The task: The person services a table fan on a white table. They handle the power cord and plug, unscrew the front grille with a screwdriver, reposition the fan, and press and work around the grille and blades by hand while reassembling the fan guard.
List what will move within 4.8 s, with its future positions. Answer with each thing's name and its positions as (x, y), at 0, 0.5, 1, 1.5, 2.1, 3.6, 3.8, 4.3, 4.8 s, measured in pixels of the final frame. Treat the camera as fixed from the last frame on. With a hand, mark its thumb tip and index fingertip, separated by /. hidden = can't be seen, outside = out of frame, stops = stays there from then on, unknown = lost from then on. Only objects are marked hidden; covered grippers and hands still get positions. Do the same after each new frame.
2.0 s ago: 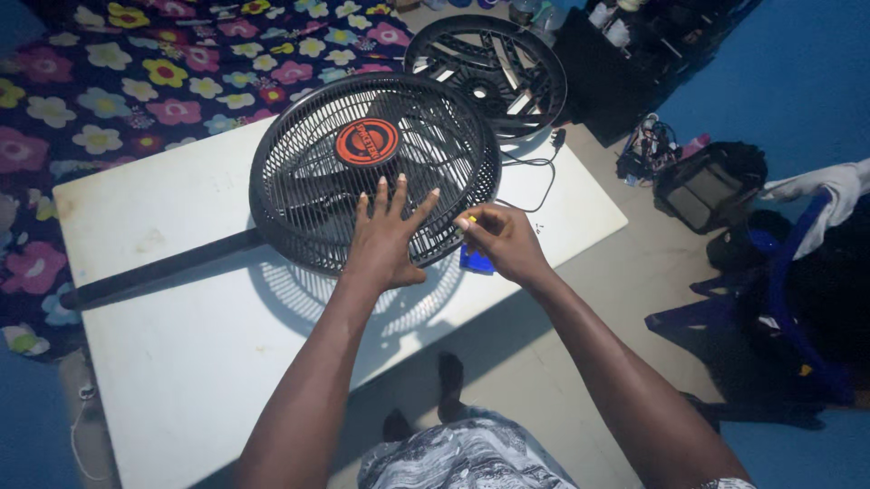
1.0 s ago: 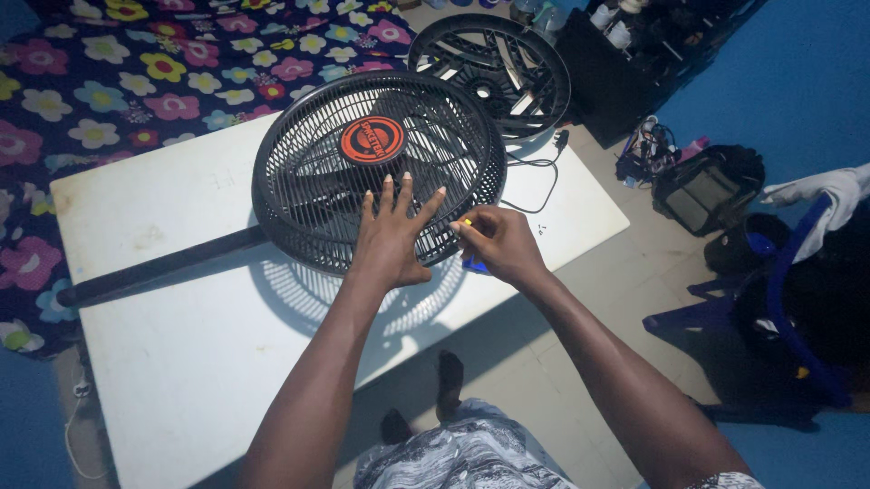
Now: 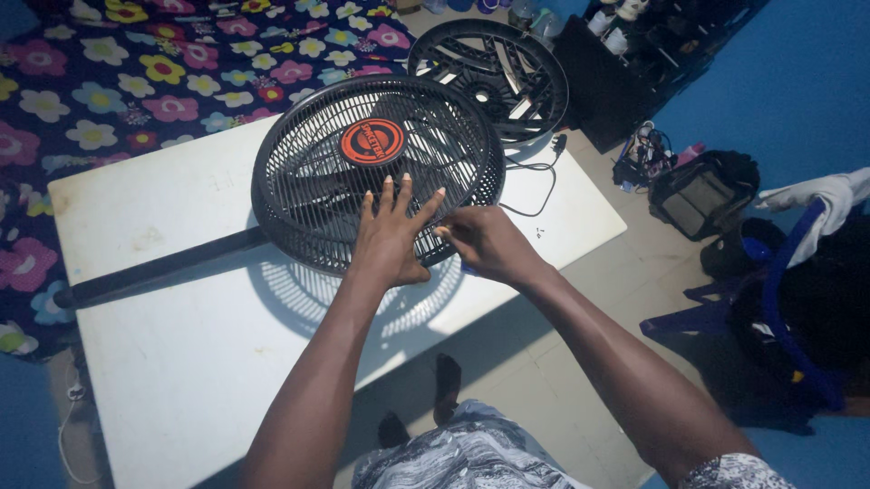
black fan with orange badge and pole: (377, 177) (374, 176) (374, 178) (374, 178) (373, 177) (388, 173) (394, 172) (394, 174) (387, 172)
right hand: (440, 235)/(449, 234) (433, 222)/(456, 231) (440, 239)/(434, 218) (437, 228)/(443, 218) (435, 219)/(447, 210) (456, 236)/(442, 206) (449, 223)/(443, 208) (444, 229)/(448, 217) (443, 222)/(445, 204)

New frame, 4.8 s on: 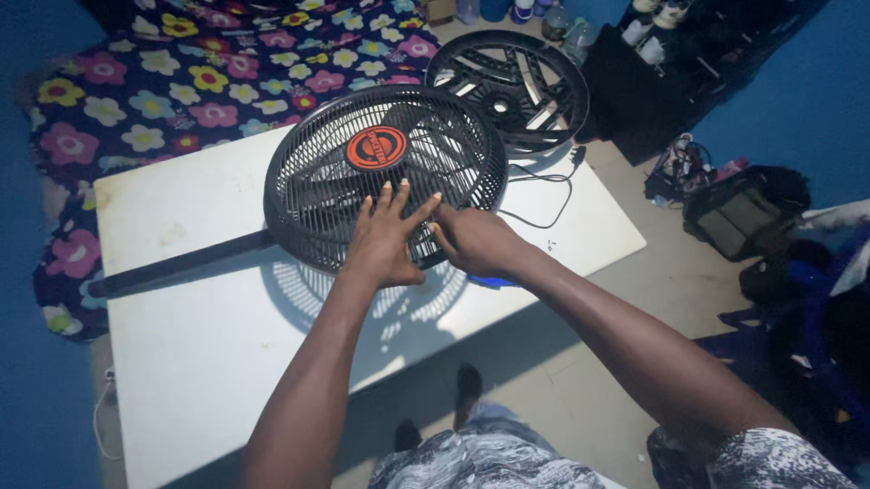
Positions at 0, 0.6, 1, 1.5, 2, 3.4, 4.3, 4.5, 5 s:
right hand: (434, 231)/(439, 213) (434, 231)/(453, 228) (421, 233)/(438, 229) (446, 248)/(427, 213) (420, 229)/(433, 221) (430, 241)/(436, 219) (437, 246)/(434, 218) (430, 245)/(423, 220) (445, 249)/(434, 218)

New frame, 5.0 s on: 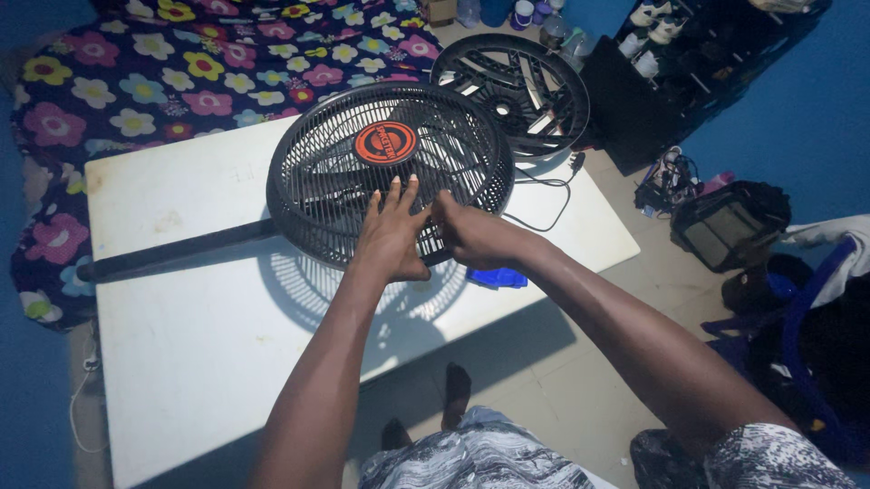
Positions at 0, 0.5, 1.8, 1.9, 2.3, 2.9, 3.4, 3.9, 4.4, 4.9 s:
small yellow-handled screwdriver: hidden hidden hidden hidden hidden hidden (454, 219) (462, 220) (451, 237) (450, 245)
right hand: (455, 245)/(445, 214) (449, 232)/(448, 209) (437, 231)/(441, 213) (446, 235)/(444, 212) (440, 238)/(437, 214) (453, 230)/(448, 213) (454, 221)/(457, 216) (460, 210)/(467, 216) (455, 253)/(455, 241) (452, 255)/(449, 242)

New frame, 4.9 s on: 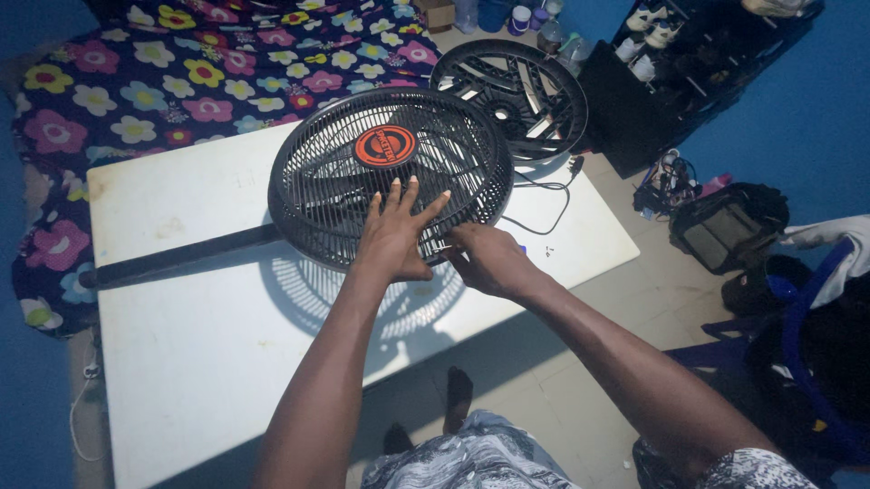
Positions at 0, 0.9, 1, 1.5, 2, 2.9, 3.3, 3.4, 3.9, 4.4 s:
black fan with orange badge and pole: (389, 182) (391, 186) (392, 188) (393, 195) stops
small yellow-handled screwdriver: (451, 247) (489, 215) (493, 218) (503, 222) (503, 222) (567, 213) (595, 209) (601, 208) (619, 175) (606, 213)
left hand: (426, 278)/(449, 193) (423, 293)/(454, 211) (422, 296)/(455, 215) (426, 307)/(456, 228) (441, 310)/(450, 227) (628, 271)/(614, 251) (720, 231)/(693, 228) (737, 237)/(703, 234) (668, 188)/(642, 153) (598, 202)/(584, 165)
right hand: (453, 258)/(450, 245) (468, 227)/(468, 226) (471, 227)/(471, 229) (479, 231)/(480, 232) (480, 231)/(478, 234) (506, 232)/(513, 209) (605, 214)/(591, 202) (605, 225)/(598, 216) (619, 196)/(622, 191) (593, 221)/(590, 220)

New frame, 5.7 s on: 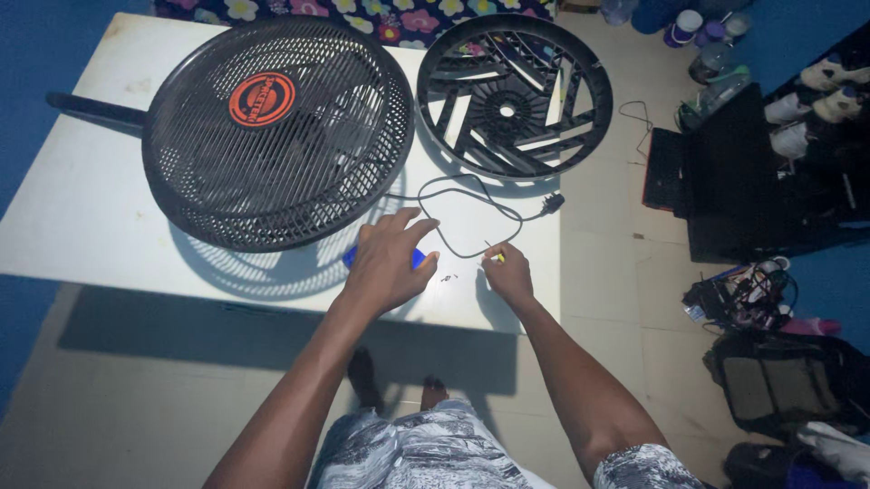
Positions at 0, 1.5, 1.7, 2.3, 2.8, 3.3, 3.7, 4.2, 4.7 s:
black fan with orange badge and pole: (276, 136) (276, 136) (276, 136) (276, 136) (275, 130) (268, 127) (264, 122) (264, 115) (234, 111)
small yellow-handled screwdriver: (496, 254) (266, 171) (267, 153) (246, 121) (187, 120) (170, 150) (169, 201) (185, 217) (199, 222)
left hand: (434, 261)/(434, 223) (57, 214)/(31, 157) (71, 185)/(51, 137) (95, 148)/(86, 106) (140, 111)/(142, 97) (141, 118)/(148, 136) (146, 141)/(141, 152) (139, 140)/(154, 166) (105, 164)/(106, 98)
right hand: (483, 257)/(487, 255) (240, 164)/(253, 162) (244, 147)/(254, 148) (227, 114)/(235, 116) (169, 110)/(183, 111) (161, 143)/(169, 152) (159, 179)/(169, 200) (175, 196)/(186, 212) (193, 201)/(199, 215)

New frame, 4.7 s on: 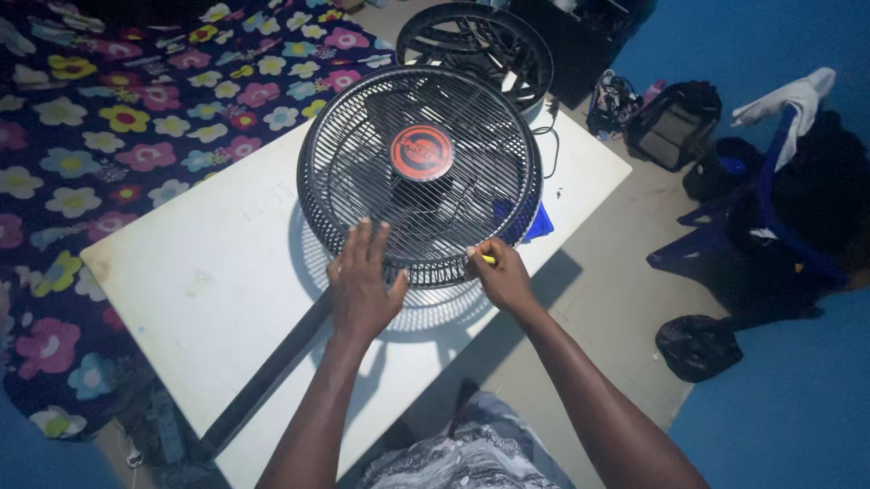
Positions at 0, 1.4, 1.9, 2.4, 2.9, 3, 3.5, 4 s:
small yellow-handled screwdriver: (487, 258) hidden (508, 256) (503, 249) (493, 248) (492, 248) (487, 251) hidden
left hand: (407, 275)/(382, 219) (409, 259)/(455, 201) (430, 271)/(469, 196) stops
right hand: (470, 249)/(474, 259) (505, 241)/(493, 259) (491, 255)/(499, 260) (494, 253)/(493, 250) (484, 252)/(484, 251) (484, 253)/(482, 252) (480, 256)/(480, 251) (476, 251)/(476, 247)

